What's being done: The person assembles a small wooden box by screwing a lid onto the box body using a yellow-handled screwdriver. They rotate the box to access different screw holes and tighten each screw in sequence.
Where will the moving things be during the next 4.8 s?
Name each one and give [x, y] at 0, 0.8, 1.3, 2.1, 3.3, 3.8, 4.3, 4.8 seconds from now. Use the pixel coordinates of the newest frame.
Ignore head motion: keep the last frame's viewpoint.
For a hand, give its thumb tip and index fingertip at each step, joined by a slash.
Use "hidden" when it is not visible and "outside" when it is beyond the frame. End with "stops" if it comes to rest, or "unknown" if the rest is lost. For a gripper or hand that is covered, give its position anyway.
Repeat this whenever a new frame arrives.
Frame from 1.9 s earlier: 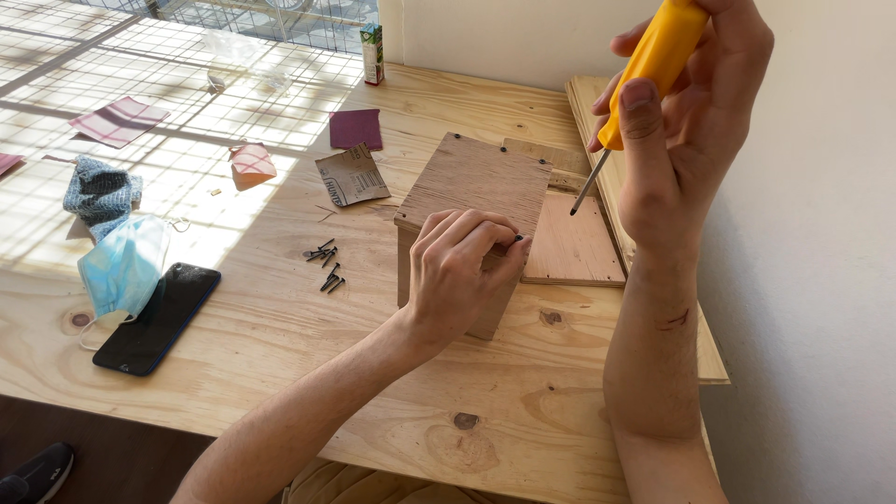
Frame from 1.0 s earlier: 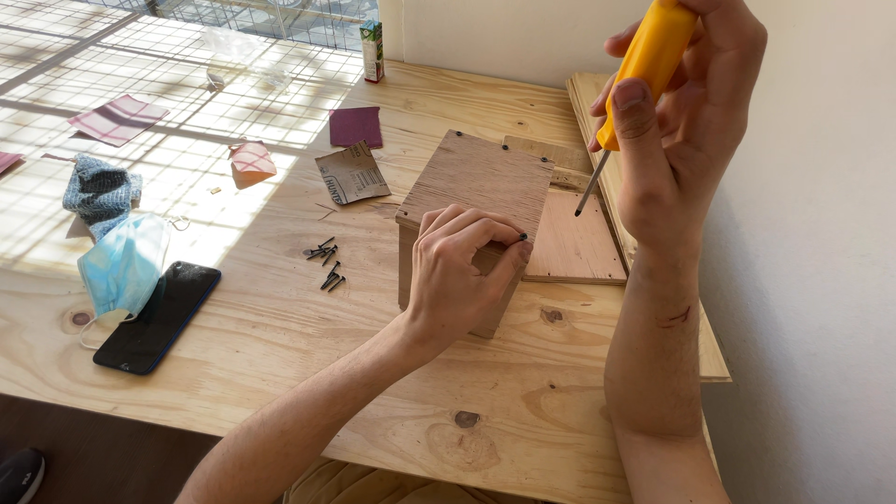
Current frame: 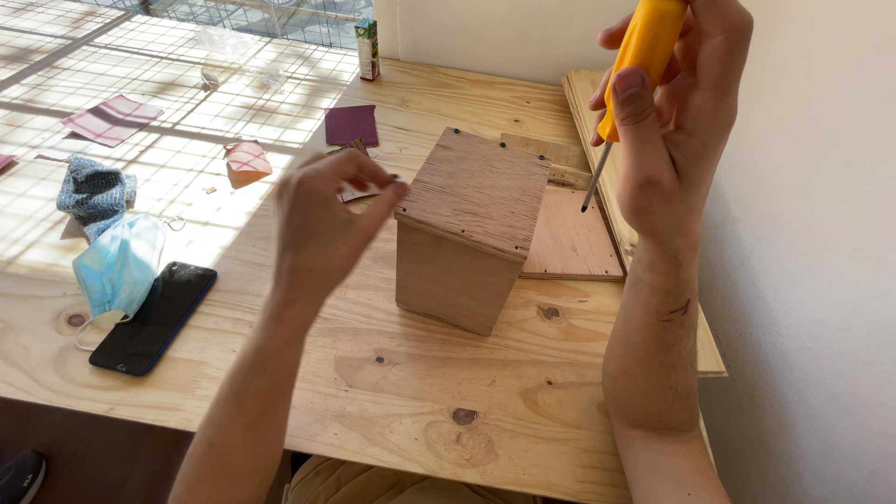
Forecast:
yellow-handled screwdriver: [624, 91] [562, 144] [567, 141] [629, 134] [548, 148] stops
black screw: [542, 157] [542, 157] [542, 157] [542, 157] [542, 157] [481, 264] stops
left hand: [406, 187]/[393, 189] [389, 205]/[357, 187] [492, 284]/[466, 207] [433, 233]/[435, 206] [470, 278]/[486, 250] stops
right hand: [627, 65]/outside [530, 167]/[529, 135] [539, 165]/[537, 138] [685, 54]/[671, 12] [570, 92]/[578, 61] [561, 105]/[574, 81] [585, 93]/[593, 70] [576, 101]/[583, 78]

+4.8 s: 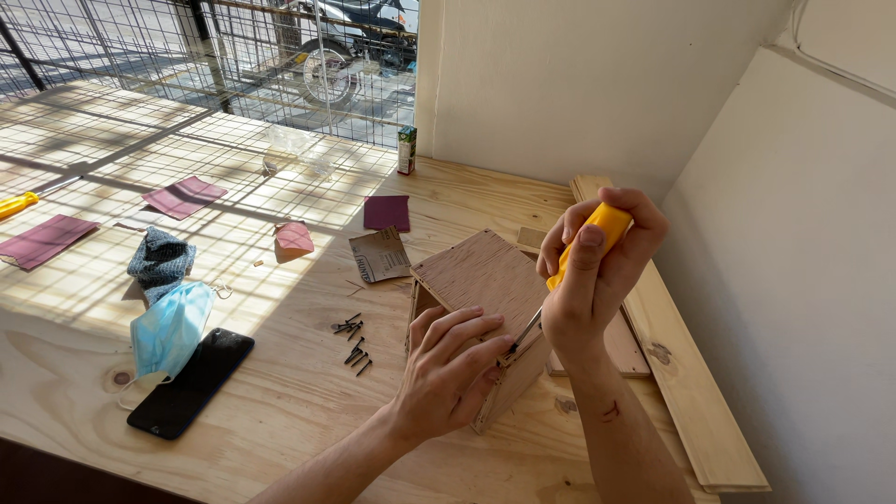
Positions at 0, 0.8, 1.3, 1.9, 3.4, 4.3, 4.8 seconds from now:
yellow-handled screwdriver: [573, 263] [556, 273] [570, 259] [581, 272] [578, 271] [584, 268] [566, 263]
right hand: [593, 225]/[598, 206] [546, 250]/[562, 225] [639, 205]/[598, 209] [646, 198]/[618, 232] [642, 207]/[599, 225] [655, 187]/[623, 226] [616, 216]/[586, 205]

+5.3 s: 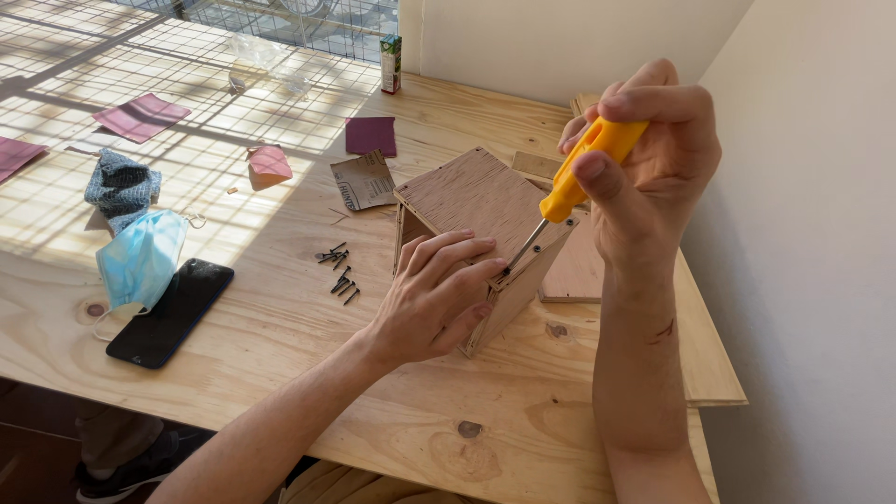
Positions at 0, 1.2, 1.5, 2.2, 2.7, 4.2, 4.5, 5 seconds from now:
yellow-handled screwdriver: [577, 182] [589, 173] [552, 156] [573, 184] [565, 167] [557, 168] [556, 189] [548, 168]
left hand: [488, 302]/[502, 264] [489, 299]/[500, 261] [488, 301]/[499, 264] [505, 318]/[499, 260] stops
right hand: [582, 156]/[615, 114] [683, 87]/[629, 112] [599, 82]/[563, 67] [607, 153]/[621, 134] [552, 145]/[601, 86] [582, 149]/[594, 91] [587, 178]/[606, 128] [581, 136]/[584, 82]

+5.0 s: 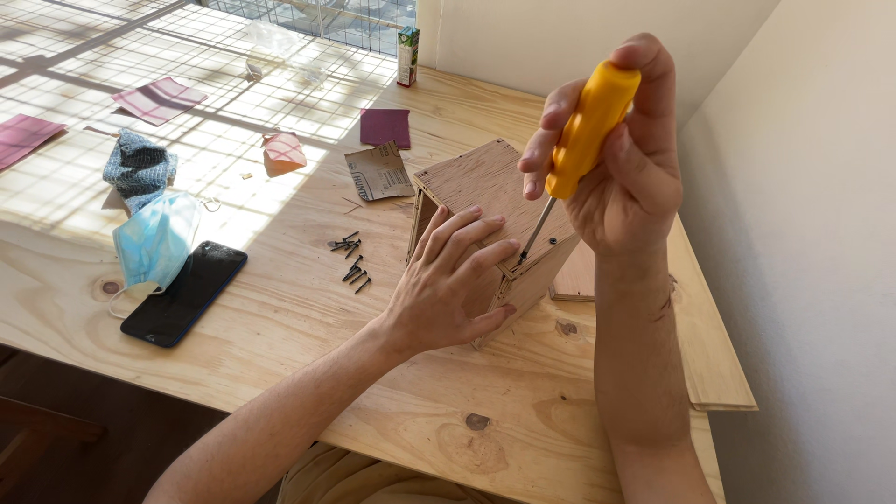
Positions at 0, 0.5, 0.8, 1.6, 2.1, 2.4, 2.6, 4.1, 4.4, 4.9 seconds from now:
yellow-handled screwdriver: [575, 154] [590, 149] [590, 154] [592, 152] [603, 145] [613, 156] [613, 149] [592, 151] [599, 136] [597, 149]
right hand: [612, 122]/[617, 66] [634, 110]/[639, 56] [632, 125]/[642, 77] [648, 111]/[640, 66] [683, 91]/[649, 60] [702, 100]/[662, 84] [706, 101]/[662, 74] [607, 142]/[647, 47] [582, 120]/[653, 38] [624, 138]/[657, 57]

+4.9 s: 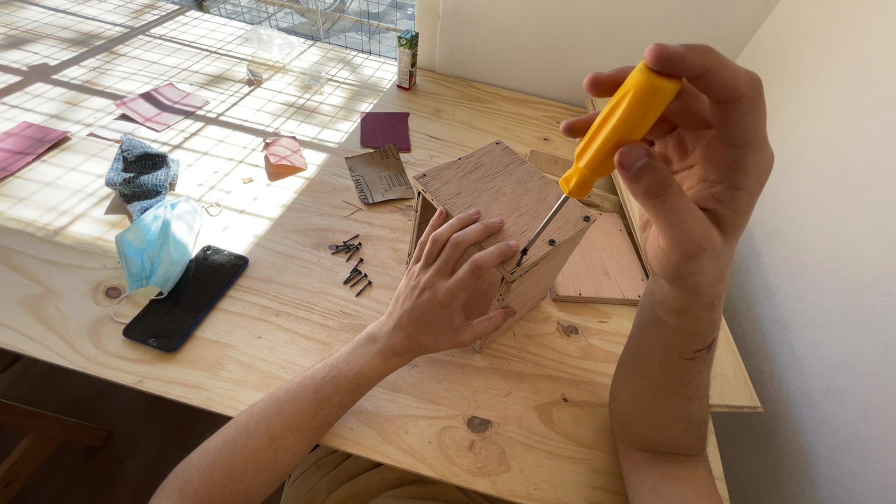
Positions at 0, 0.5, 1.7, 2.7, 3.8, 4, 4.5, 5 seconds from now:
yellow-handled screwdriver: [596, 154] [610, 145] [611, 152] [605, 142] [605, 143] [600, 134] [634, 137] [688, 135]
black screw: [522, 255] [523, 253] [523, 253] [524, 253] [523, 254] [525, 252] [529, 256] [458, 221]
left hand: [517, 307]/[514, 248] [517, 307]/[512, 248] [517, 309]/[513, 249] [516, 307]/[513, 250] [516, 310]/[512, 251] [516, 308]/[514, 251] [523, 266]/[529, 258] [460, 235]/[459, 228]
right hand: [623, 143]/[655, 62] [592, 124]/[671, 51] [626, 128]/[689, 69] [647, 127]/[675, 39] [612, 135]/[668, 38] [640, 116]/[668, 27] [652, 129]/[732, 40] [715, 118]/[795, 41]

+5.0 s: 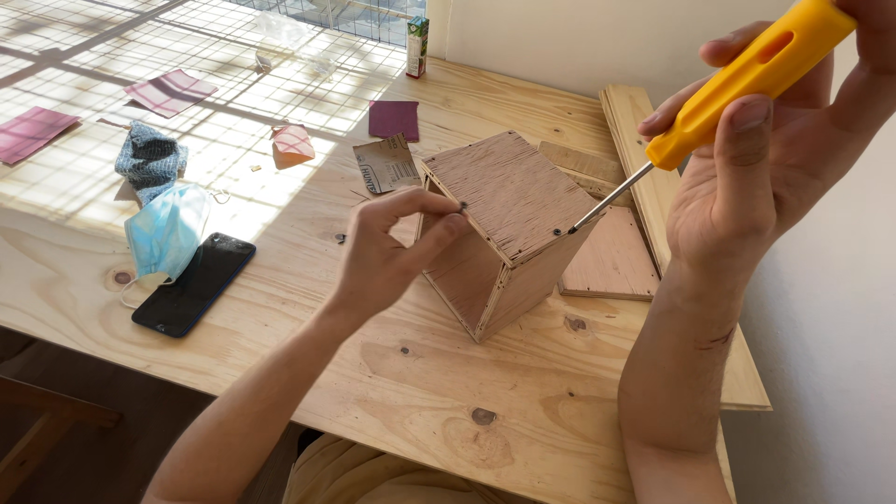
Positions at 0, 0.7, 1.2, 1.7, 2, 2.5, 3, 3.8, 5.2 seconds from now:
yellow-handled screwdriver: [700, 115] [674, 105] [606, 108] [626, 131] [631, 132] [634, 136] [618, 129] [631, 161] [579, 143]
small plywood box: [504, 232] [504, 232] [504, 232] [504, 233] [516, 239] [525, 241] stops
black screw: [462, 207] [360, 233] hidden hidden hidden hidden hidden hidden hidden
black screw: [556, 232] [556, 232] [556, 232] [542, 237] [540, 241] [535, 241] stops
left hand: [463, 221]/[463, 214] [348, 252]/[349, 246] [534, 286]/[495, 201] [509, 273]/[512, 231] [500, 269]/[509, 231] [490, 253]/[503, 226] [480, 243]/[496, 222] stops
right hand: [730, 96]/[818, 13] [717, 64]/[777, 9] [622, 65]/[644, 17] [655, 76]/[667, 54] [717, 64]/[658, 93] [725, 55]/[684, 102] [708, 38]/[666, 67] [733, 71]/[688, 122] [583, 93]/[597, 63]

